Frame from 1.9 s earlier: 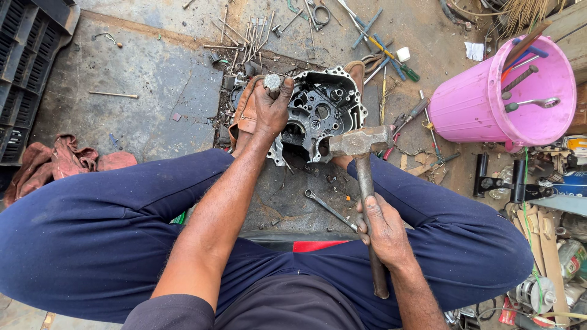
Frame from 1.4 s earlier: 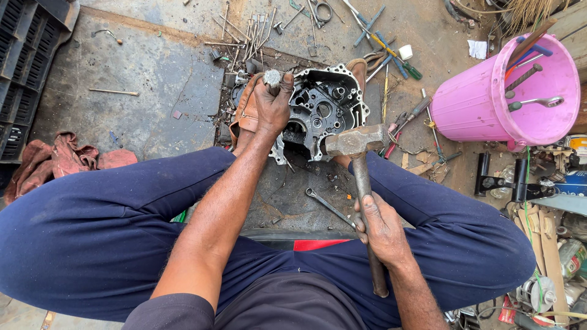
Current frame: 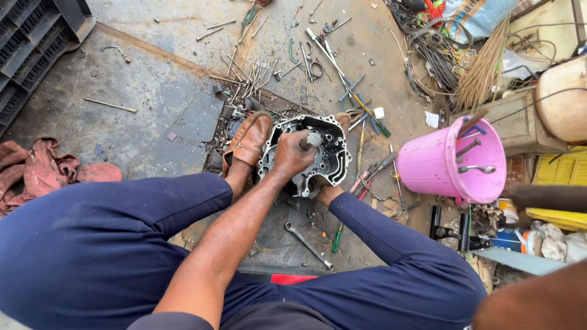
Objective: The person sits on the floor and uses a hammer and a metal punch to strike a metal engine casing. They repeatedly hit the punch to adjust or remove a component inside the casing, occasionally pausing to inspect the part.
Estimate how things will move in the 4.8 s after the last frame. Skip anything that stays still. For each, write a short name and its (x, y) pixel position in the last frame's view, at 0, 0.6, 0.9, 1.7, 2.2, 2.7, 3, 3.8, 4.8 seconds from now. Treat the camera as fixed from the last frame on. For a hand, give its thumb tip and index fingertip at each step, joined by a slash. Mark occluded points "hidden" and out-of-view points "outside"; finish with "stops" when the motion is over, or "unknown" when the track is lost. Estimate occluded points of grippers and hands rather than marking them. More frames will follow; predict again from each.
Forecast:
sledge hammer with metal handle: (550, 197) (374, 230) (372, 242) (367, 255) (364, 249) (364, 245) (365, 240) (365, 216) (342, 195)
steel punch rod: (309, 142) (278, 128) (277, 125) (283, 130) (280, 134) (282, 141) (272, 142) (299, 162) (298, 159)
left hand: (316, 143)/(312, 142) (295, 129)/(291, 139) (294, 131)/(287, 140) (299, 135)/(293, 145) (299, 140)/(289, 151) (304, 142)/(291, 153) (294, 140)/(286, 152) (317, 155)/(306, 165) (311, 157)/(311, 153)
right hand: (318, 191)/(323, 194) (379, 249)/(361, 260) (377, 264)/(359, 275) (372, 275)/(356, 287) (368, 267)/(353, 279) (368, 260)/(353, 272) (369, 255)/(353, 268) (371, 237)/(361, 245) (348, 221)/(352, 229)

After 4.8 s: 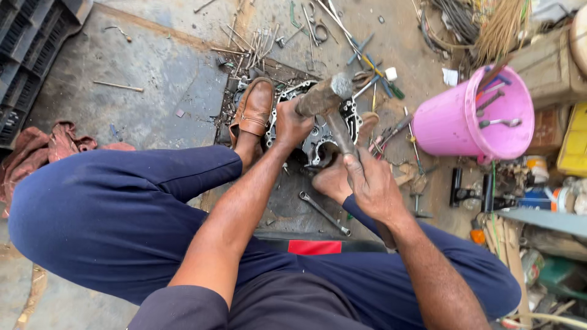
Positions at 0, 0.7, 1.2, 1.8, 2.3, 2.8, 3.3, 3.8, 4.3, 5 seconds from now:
sledge hammer with metal handle: (341, 136) (345, 126) (570, 174) (383, 176) (360, 180) (361, 144) (345, 162) (310, 194) (367, 180) (353, 195)
steel punch rod: (299, 111) (301, 105) (311, 105) (277, 90) (265, 81) (256, 95) (271, 90) (259, 91) (271, 111) (271, 110)
metal engine casing half: (314, 126) (314, 126) (314, 126) (314, 126) (314, 126) (319, 124) (326, 122) (328, 122) (326, 124) (326, 131)
left hand: (311, 109)/(311, 104) (312, 105)/(313, 102) (315, 107)/(314, 102) (292, 87)/(288, 93) (287, 81)/(280, 88) (281, 95)/(272, 109) (291, 92)/(281, 103) (284, 82)/(273, 93) (287, 125)/(276, 108) (289, 127)/(279, 109)
right hand: (348, 159)/(353, 170) (352, 150)/(356, 162) (329, 145)/(331, 156) (389, 195)/(374, 209) (363, 190)/(353, 203) (360, 153)/(366, 163) (343, 172)/(348, 182) (317, 212)/(321, 224) (362, 196)/(360, 207) (352, 212)/(353, 222)

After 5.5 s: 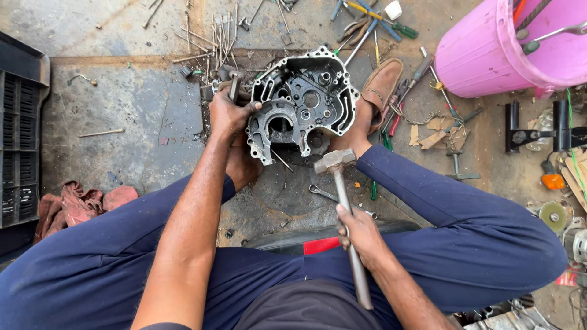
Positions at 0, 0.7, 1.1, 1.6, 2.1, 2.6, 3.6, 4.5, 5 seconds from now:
sledge hammer with metal handle: (342, 195) (341, 179) (344, 187) (350, 181) (352, 179) (352, 179) (349, 179) (316, 99) (311, 114)
steel punch rod: (233, 92) (234, 91) (232, 90) (225, 61) (237, 84) (232, 85) (236, 88) (271, 81) (276, 81)
metal engine casing half: (302, 105) (297, 99) (298, 96) (297, 90) stops
left hand: (260, 107)/(247, 98) (259, 106)/(245, 94) (261, 103)/(245, 96) (247, 56)/(243, 80) (256, 69)/(263, 91) (248, 70)/(257, 92) (251, 77)/(261, 95) (285, 73)/(279, 87) (291, 77)/(287, 76)
right hand: (339, 205)/(340, 220) (336, 190)/(335, 204) (340, 197)/(338, 211) (347, 192)/(343, 206) (349, 192)/(345, 205) (349, 190)/(345, 205) (345, 192)/(343, 206) (321, 131)/(332, 136) (313, 134)/(324, 142)

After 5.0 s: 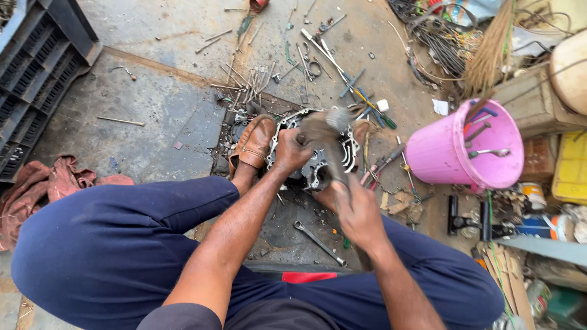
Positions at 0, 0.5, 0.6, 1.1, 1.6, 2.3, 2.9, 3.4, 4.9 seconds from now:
sledge hammer with metal handle: (336, 168) (375, 168) (466, 167) (373, 179) (356, 215) (361, 174) (378, 161) (343, 174) (526, 205)
steel punch rod: (301, 138) (308, 131) (309, 132) (306, 130) (275, 111) (295, 126) (298, 136) (297, 135) (306, 131)
left hand: (314, 139)/(310, 138) (315, 134)/(310, 133) (315, 133)/(312, 133) (312, 138)/(311, 128) (292, 114)/(288, 122) (307, 130)/(299, 134) (306, 138)/(300, 140) (305, 140)/(306, 135) (311, 136)/(308, 134)
right hand: (335, 183)/(339, 192) (352, 197)/(341, 201) (339, 194)/(331, 198) (376, 201)/(372, 196) (356, 234)/(346, 244) (354, 187)/(343, 199) (355, 188)/(351, 188) (349, 193)/(347, 203) (304, 172)/(305, 168)

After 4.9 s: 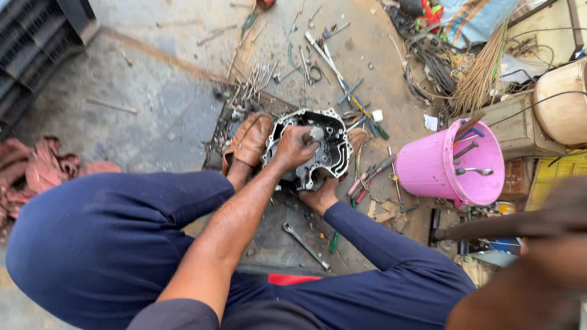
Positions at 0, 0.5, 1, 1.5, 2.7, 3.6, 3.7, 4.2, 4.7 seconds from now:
sledge hammer with metal handle: (523, 225) (373, 211) (356, 225) (358, 215) (368, 199) (388, 205) (386, 204) (556, 221) (402, 196)
steel punch rod: (311, 137) (302, 132) (290, 120) (303, 130) (311, 135) (305, 121) (306, 120) (314, 131) (307, 121)
left hand: (315, 143)/(312, 140) (310, 136)/(306, 137) (305, 132)/(295, 136) (313, 140)/(302, 143) (318, 144)/(306, 147) (313, 133)/(303, 135) (315, 132)/(304, 134) (316, 139)/(309, 140) (310, 132)/(299, 133)
right hand: (304, 178)/(304, 173) (373, 226)/(359, 239) (361, 239)/(344, 252) (361, 232)/(346, 244) (371, 224)/(358, 229) (392, 226)/(370, 236) (391, 225)/(369, 234) (299, 173)/(302, 169) (397, 216)/(373, 217)

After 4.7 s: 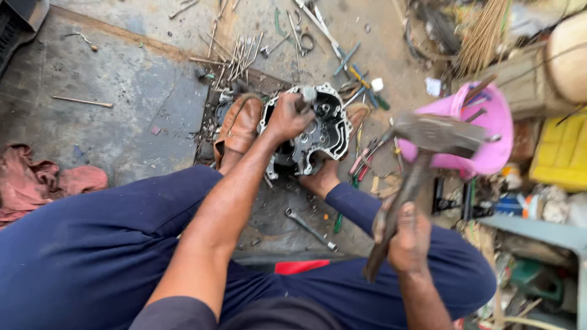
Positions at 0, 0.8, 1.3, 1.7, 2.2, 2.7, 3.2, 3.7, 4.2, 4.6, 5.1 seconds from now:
sledge hammer with metal handle: (415, 179) (363, 171) (354, 213) (357, 207) (356, 212) (355, 219) (348, 218) (349, 218) (357, 213) (371, 210) (371, 184)
steel punch rod: (305, 99) (288, 96) (288, 102) (287, 113) (291, 115) (282, 112) (283, 114) (309, 138) (333, 169) (338, 158) (333, 145)
left hand: (308, 110)/(297, 113) (307, 116)/(300, 117) (304, 114)/(293, 119) (306, 120)/(294, 127) (312, 116)/(306, 123) (304, 113)/(302, 117) (305, 116)/(301, 121) (330, 136)/(313, 146) (339, 165)/(328, 162) (338, 158)/(338, 150) (331, 146)/(328, 141)
right hand: (410, 202)/(384, 202) (363, 187)/(354, 199) (360, 227)/(345, 243) (361, 220)/(346, 234) (360, 223)/(346, 236) (356, 225)/(345, 238) (346, 225)/(343, 242) (343, 226)/(342, 242) (346, 235)/(352, 237) (355, 238)/(358, 238) (372, 201)/(359, 202)

